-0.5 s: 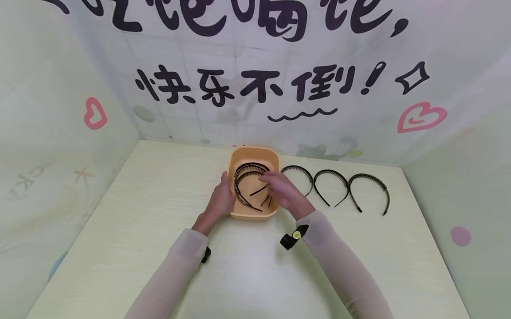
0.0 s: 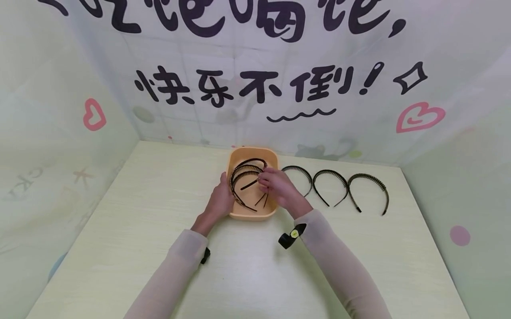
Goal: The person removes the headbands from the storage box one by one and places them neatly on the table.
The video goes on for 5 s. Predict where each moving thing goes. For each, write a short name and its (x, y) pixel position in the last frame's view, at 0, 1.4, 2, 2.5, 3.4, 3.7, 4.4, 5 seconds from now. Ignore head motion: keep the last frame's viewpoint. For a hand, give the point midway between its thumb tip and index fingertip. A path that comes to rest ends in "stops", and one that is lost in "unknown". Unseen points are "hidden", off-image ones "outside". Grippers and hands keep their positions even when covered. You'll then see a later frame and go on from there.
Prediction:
black toothed headband: (248, 175) (252, 161) (258, 161) (270, 170) (289, 188) (294, 195) (301, 208) (297, 220)
right hand: (252, 173) (261, 165) (267, 163) (281, 168) (299, 184) (305, 191) (313, 205) (308, 214)

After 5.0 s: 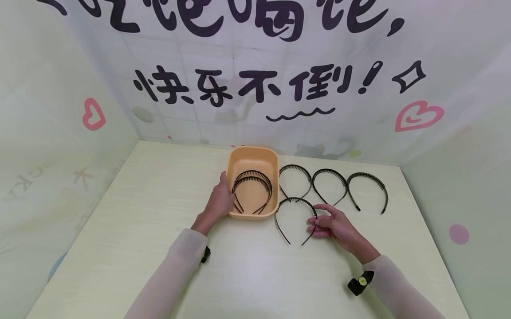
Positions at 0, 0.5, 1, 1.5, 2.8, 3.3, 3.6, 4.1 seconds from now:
right hand: (307, 213) (307, 219) (307, 221) (306, 224) (306, 211) (276, 191) (261, 185) (251, 180)

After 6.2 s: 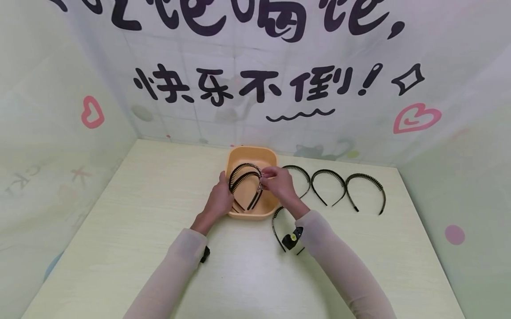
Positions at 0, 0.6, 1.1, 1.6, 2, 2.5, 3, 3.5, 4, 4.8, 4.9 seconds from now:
black toothed headband: (246, 183) (250, 184) (256, 185) (265, 189) (270, 190) (279, 193) (293, 200) (306, 206) (318, 214) (335, 225) (336, 226)
right hand: (254, 176) (262, 177) (267, 178) (276, 180) (282, 183) (290, 187) (303, 194) (316, 200) (328, 208) (345, 219) (346, 220)

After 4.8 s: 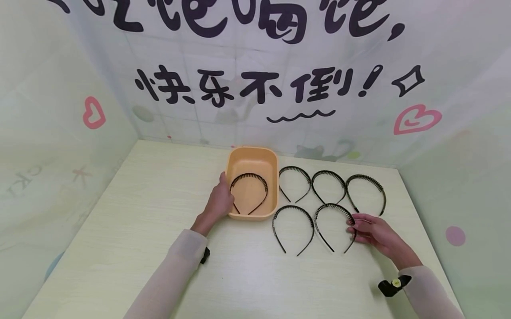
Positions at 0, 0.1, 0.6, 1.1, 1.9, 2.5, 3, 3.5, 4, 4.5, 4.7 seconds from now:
right hand: (345, 220) (347, 221) (347, 224) (346, 225) (346, 223) (335, 204) (317, 194) (294, 185) (271, 182) (255, 181) (255, 182)

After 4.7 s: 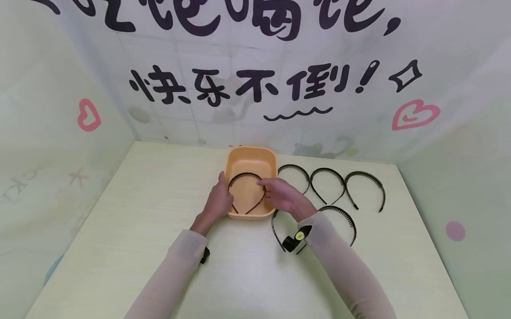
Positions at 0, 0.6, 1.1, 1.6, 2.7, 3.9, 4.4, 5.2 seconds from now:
black toothed headband: (247, 191) (244, 187) (243, 188) (244, 189) (257, 188) (306, 192) (337, 208) (365, 225)
right hand: (253, 182) (252, 180) (249, 182) (249, 182) (268, 177) (318, 184) (348, 201) (377, 220)

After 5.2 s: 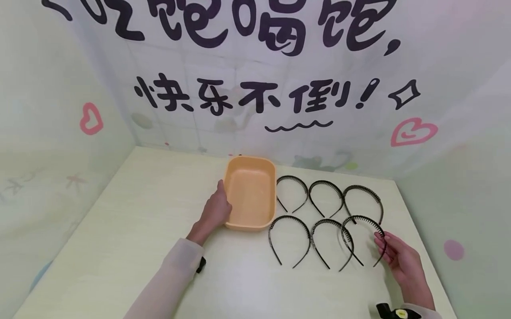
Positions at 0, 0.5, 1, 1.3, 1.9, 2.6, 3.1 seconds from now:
black toothed headband: (363, 238) (369, 243) (373, 245) stops
right hand: (376, 233) (382, 238) (386, 240) (387, 243) stops

